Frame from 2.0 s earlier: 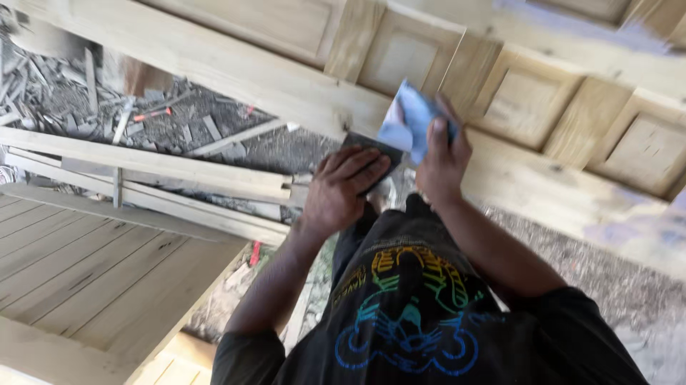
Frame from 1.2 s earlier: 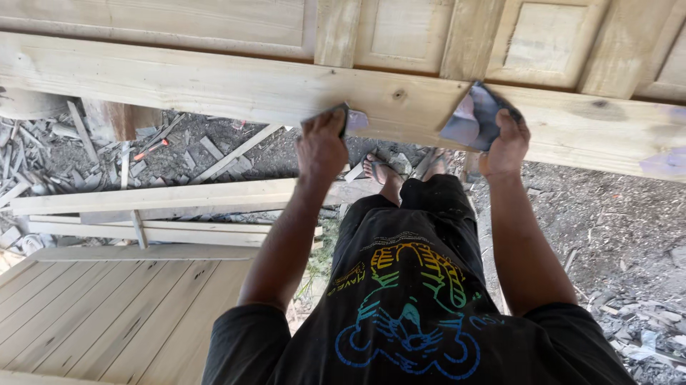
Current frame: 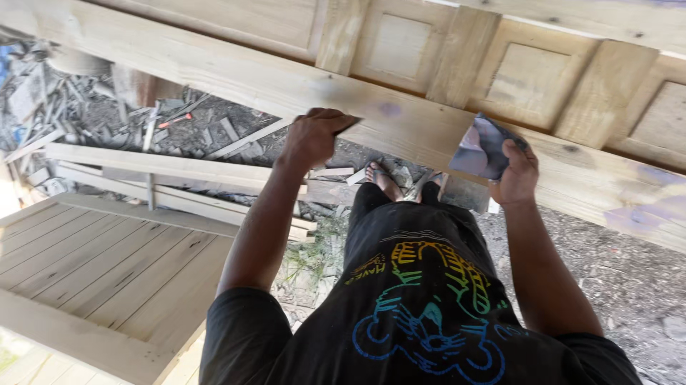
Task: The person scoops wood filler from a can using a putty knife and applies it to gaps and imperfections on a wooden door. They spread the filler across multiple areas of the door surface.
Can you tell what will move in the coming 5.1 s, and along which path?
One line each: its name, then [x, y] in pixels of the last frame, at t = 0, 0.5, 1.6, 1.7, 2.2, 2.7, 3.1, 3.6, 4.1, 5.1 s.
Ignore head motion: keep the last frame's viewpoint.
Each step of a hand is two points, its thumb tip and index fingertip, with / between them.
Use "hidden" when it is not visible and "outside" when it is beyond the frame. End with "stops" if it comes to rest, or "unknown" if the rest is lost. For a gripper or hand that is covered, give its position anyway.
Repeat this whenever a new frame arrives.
small dark scraper blade: [345, 124] [331, 136] [428, 123] [435, 142] [338, 132] [197, 42] [40, 26] [3, 87] outside outside
wide metal scraper plate with filler: [486, 149] [485, 146] [523, 163] [511, 160] [398, 121] [229, 9] outside [17, 51] outside outside
left hand: [331, 132]/[357, 121] [334, 157]/[343, 136] [427, 143]/[446, 119] [417, 156]/[442, 138] [353, 173]/[352, 143] [207, 64]/[197, 30] [77, 75]/[32, 37] [32, 105]/[2, 78] outside outside
right hand: [506, 145]/[502, 136] [508, 143]/[507, 135] [550, 164]/[540, 140] [540, 159]/[527, 138] [425, 102]/[414, 83] [240, 7]/outside outside [11, 23]/[6, 21] outside outside

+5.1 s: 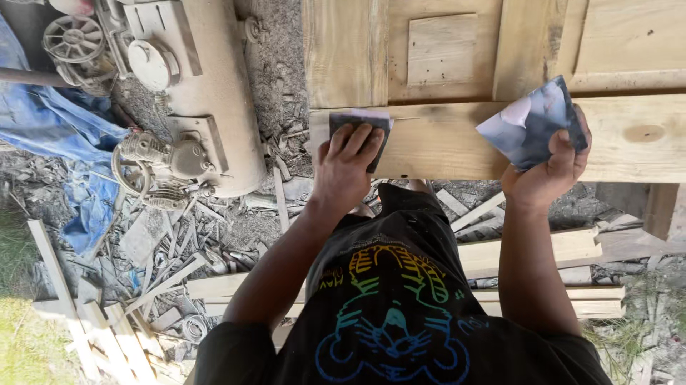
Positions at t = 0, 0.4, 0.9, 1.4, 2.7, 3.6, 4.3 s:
small dark scraper blade: [361, 135] [391, 154] [358, 124] [313, 132] [351, 167] [391, 233] [389, 187]
wide metal scraper plate with filler: [533, 125] [527, 127] [522, 130] [520, 136] [517, 133] [461, 193] [598, 203]
left hand: [366, 160]/[378, 135] [398, 170]/[410, 146] [361, 154]/[372, 126] [315, 149]/[326, 132] [356, 182]/[368, 157] [387, 259]/[401, 249] [394, 206]/[396, 178]
right hand: [560, 140]/[572, 114] [561, 134]/[560, 106] [551, 133]/[552, 111] [551, 141]/[551, 114] [554, 133]/[548, 108] [498, 198]/[488, 174] [639, 200]/[647, 171]

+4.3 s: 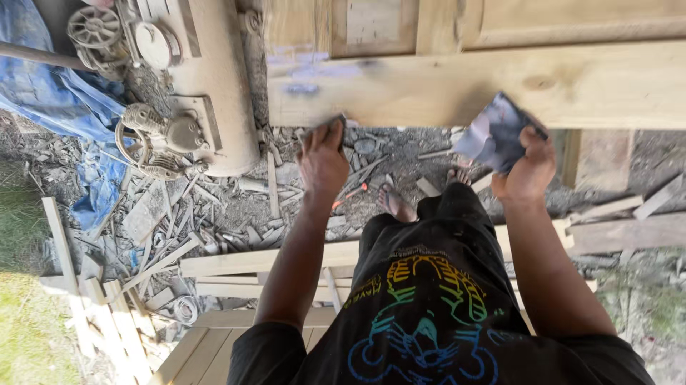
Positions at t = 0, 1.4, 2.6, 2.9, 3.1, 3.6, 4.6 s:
small dark scraper blade: [332, 125] [358, 68] [358, 67] [424, 75] [436, 69] [455, 75] [657, 123]
wide metal scraper plate with filler: [498, 133] [542, 153] [566, 143] [634, 106] [640, 89] [627, 90] outside
left hand: [337, 143]/[338, 118] [350, 86]/[359, 71] [353, 81]/[363, 67] [420, 91]/[440, 65] [435, 97]/[454, 67] [452, 97]/[453, 78] [643, 144]/[682, 124]
right hand: [528, 126]/[535, 101] [574, 151]/[571, 134] [594, 135]/[589, 118] [667, 100]/[664, 74] [675, 83]/[670, 60] [664, 76]/[643, 60] outside

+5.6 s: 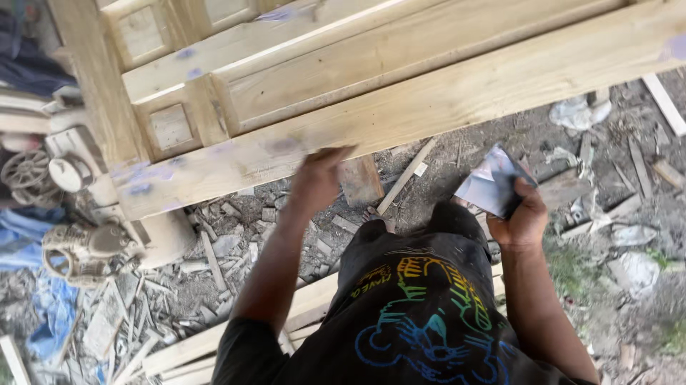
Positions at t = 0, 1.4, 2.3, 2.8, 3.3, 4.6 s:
small dark scraper blade: [341, 153] outside outside outside [663, 23] outside
wide metal scraper plate with filler: [494, 183] outside outside outside outside outside
left hand: [341, 159]/[357, 141] outside outside outside [654, 28]/outside outside
right hand: [520, 178]/[513, 157] outside outside outside outside outside

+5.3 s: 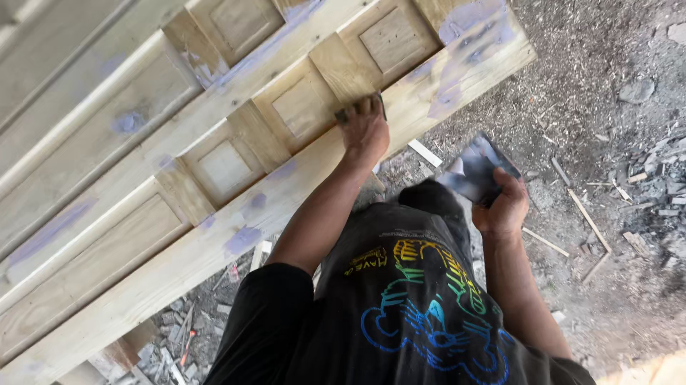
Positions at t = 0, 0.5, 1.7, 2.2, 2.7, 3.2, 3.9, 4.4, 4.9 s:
small dark scraper blade: [367, 107] [384, 135] [306, 58] [321, 48] [356, 27] [271, 98] [242, 125] [238, 122] outside
wide metal scraper plate with filler: [477, 170] [471, 119] outside [537, 19] outside [491, 18] [437, 50] [461, 33] outside
left hand: [378, 131]/[370, 99] [382, 142]/[386, 117] [323, 74]/[322, 43] [321, 62]/[329, 38] [354, 47]/[361, 24] [283, 108]/[279, 80] [238, 139]/[240, 112] [240, 131]/[250, 104] outside
right hand: [499, 173]/[496, 156] [501, 97]/[479, 90] outside outside outside outside [459, 24]/[432, 19] [490, 9]/[454, 4] outside

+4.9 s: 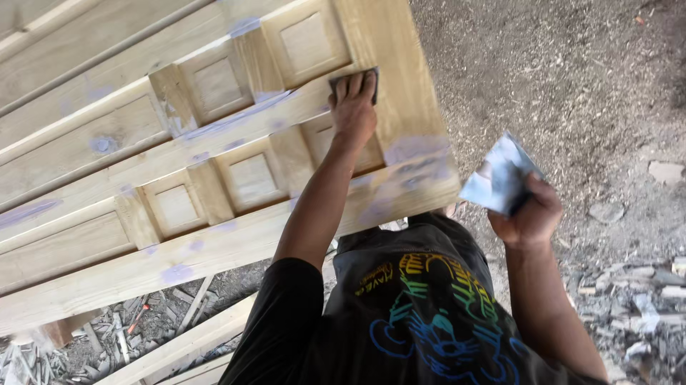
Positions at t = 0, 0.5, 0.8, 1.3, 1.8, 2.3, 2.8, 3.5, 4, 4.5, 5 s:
small dark scraper blade: [355, 84] [353, 68] [381, 86] [387, 72] outside [426, 34] [361, 144] [348, 144] [356, 139] [357, 159] [363, 143]
wide metal scraper plate with filler: [501, 175] [632, 135] [617, 65] outside outside outside outside outside outside outside [476, 10]
left hand: [369, 107]/[373, 75] [363, 76]/[359, 68] [392, 105]/[378, 84] [399, 83]/[379, 70] outside [459, 44]/outside [381, 137]/[349, 131] [362, 140]/[342, 136] [363, 150]/[353, 130] [371, 181]/[373, 152] [367, 153]/[366, 113]
right hand: [533, 177]/[509, 153] outside/[650, 112] [666, 42]/[619, 33] outside outside outside outside outside outside outside outside

